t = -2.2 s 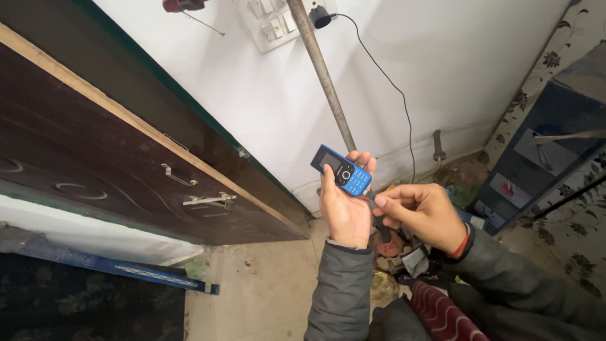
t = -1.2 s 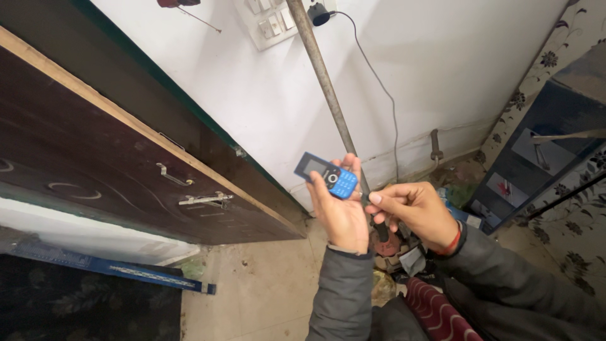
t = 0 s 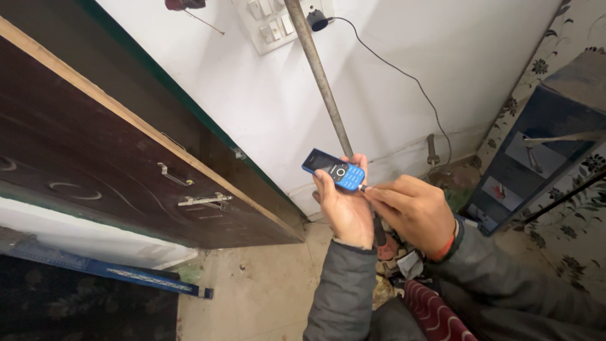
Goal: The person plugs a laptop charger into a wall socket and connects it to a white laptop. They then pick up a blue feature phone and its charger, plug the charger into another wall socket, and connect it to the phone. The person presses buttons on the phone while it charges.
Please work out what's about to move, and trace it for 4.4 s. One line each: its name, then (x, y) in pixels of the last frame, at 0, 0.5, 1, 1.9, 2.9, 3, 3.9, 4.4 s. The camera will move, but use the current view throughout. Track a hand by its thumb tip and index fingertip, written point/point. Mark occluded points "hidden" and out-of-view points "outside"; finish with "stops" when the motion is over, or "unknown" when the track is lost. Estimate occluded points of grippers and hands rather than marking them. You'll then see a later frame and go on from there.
blue feature phone: (334, 170) (341, 184) (333, 175) (315, 161) (320, 163) (320, 163) (321, 171) (360, 177)
black phone charger cable: (432, 106) (410, 107) (406, 104) (374, 99) (379, 102) (376, 103) (385, 103) (386, 105)
left hand: (316, 173)/(328, 159) (324, 187)/(339, 174) (317, 179)/(330, 165) (298, 167)/(311, 150) (311, 168)/(316, 153) (314, 169)/(316, 151) (325, 175)/(322, 159) (356, 190)/(359, 163)
right hand: (372, 200)/(370, 189) (376, 209)/(373, 199) (377, 204)/(366, 190) (353, 174)/(347, 171) (359, 174)/(352, 175) (362, 170)/(355, 171) (357, 180)/(355, 170) (381, 186)/(361, 175)

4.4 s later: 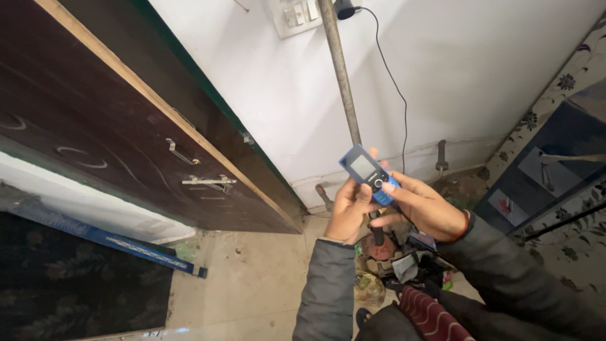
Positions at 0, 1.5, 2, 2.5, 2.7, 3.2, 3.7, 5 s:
blue feature phone: (370, 175) (377, 165) (378, 163) (382, 157) (381, 151) (384, 143) (383, 130) (407, 130)
black phone charger cable: (406, 104) (406, 101) (406, 101) (395, 98) (390, 92) (399, 90) stops
left hand: (364, 189)/(371, 161) (370, 183)/(369, 169) (371, 181)/(369, 167) (354, 165)/(355, 154) (335, 137)/(326, 124) (321, 62)/(327, 48) (320, 61)/(321, 47) (325, 79)/(315, 59)
right hand: (390, 187)/(371, 174) (384, 187)/(372, 164) (384, 185)/(373, 162) (390, 179)/(376, 158) (390, 173)/(376, 152) (387, 165)/(378, 144) (386, 152)/(380, 130) (411, 153)/(400, 128)

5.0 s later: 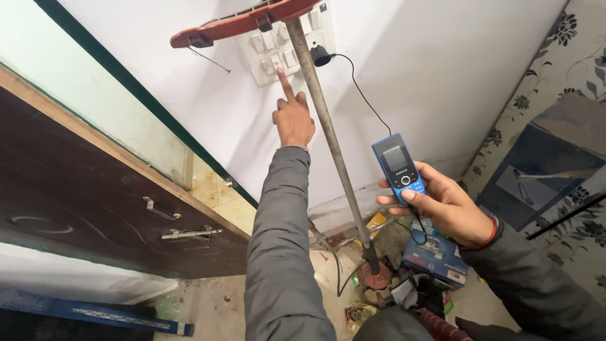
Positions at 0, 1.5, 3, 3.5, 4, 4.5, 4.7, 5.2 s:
blue feature phone: (400, 170) (382, 198) (385, 197) stops
left hand: (306, 118)/(294, 101) (378, 213)/(370, 194) (381, 214)/(371, 194) stops
right hand: (408, 192)/(392, 167) (397, 207)/(379, 188) (401, 205)/(380, 187) (401, 206)/(380, 189) stops

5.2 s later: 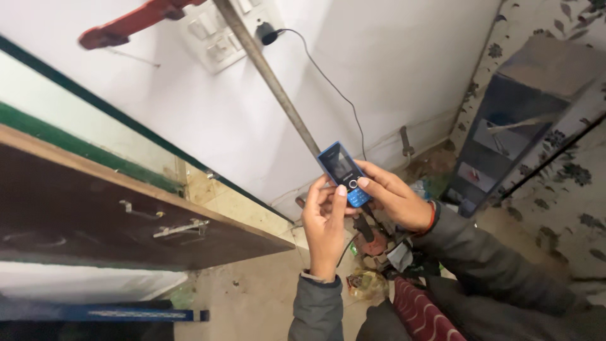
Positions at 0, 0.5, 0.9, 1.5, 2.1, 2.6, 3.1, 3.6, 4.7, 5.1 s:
blue feature phone: (345, 175) (358, 169) (355, 168) (350, 171) (351, 173) (352, 173) (351, 173) (352, 172) (345, 175) (320, 199)
left hand: (341, 189)/(334, 172) (353, 182)/(345, 167) (352, 181)/(344, 166) (345, 185)/(338, 168) (348, 187)/(340, 171) (347, 188)/(340, 171) (347, 187)/(339, 171) (348, 187)/(339, 170) (338, 187)/(334, 176) (281, 197)/(312, 163)
right hand: (361, 181)/(343, 166) (374, 175)/(354, 161) (372, 174)/(353, 159) (367, 177)/(347, 163) (368, 179)/(347, 163) (368, 179)/(348, 163) (369, 179)/(349, 163) (368, 178)/(349, 163) (361, 201)/(345, 164) (356, 215)/(347, 199)

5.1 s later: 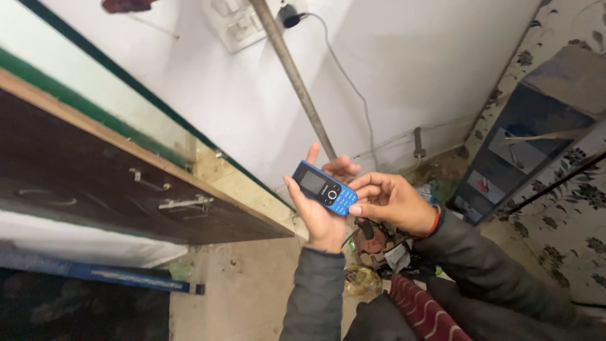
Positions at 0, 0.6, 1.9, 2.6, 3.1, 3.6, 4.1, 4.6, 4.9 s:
blue feature phone: (324, 189) (306, 195) (323, 176) (308, 184) (300, 215) (297, 214) (312, 201) (308, 184) (324, 169)
black phone charger cable: (365, 103) (363, 103) (379, 97) (371, 101) (371, 101) (371, 101) (371, 101) (371, 101) (359, 99)
left hand: (286, 182)/(320, 152) (261, 192)/(302, 173) (281, 170)/(325, 161) (266, 178)/(306, 169) (258, 210)/(300, 199) (257, 214)/(297, 200) (271, 199)/(314, 186) (266, 182)/(307, 167) (283, 163)/(327, 155)
right hand: (357, 209)/(351, 192) (342, 214)/(337, 210) (356, 198)/(347, 188) (348, 156)/(329, 121) (303, 67)/(280, 53) (295, 67)/(281, 57) (302, 56)/(294, 51) (358, 217)/(352, 201) (357, 203)/(361, 195)

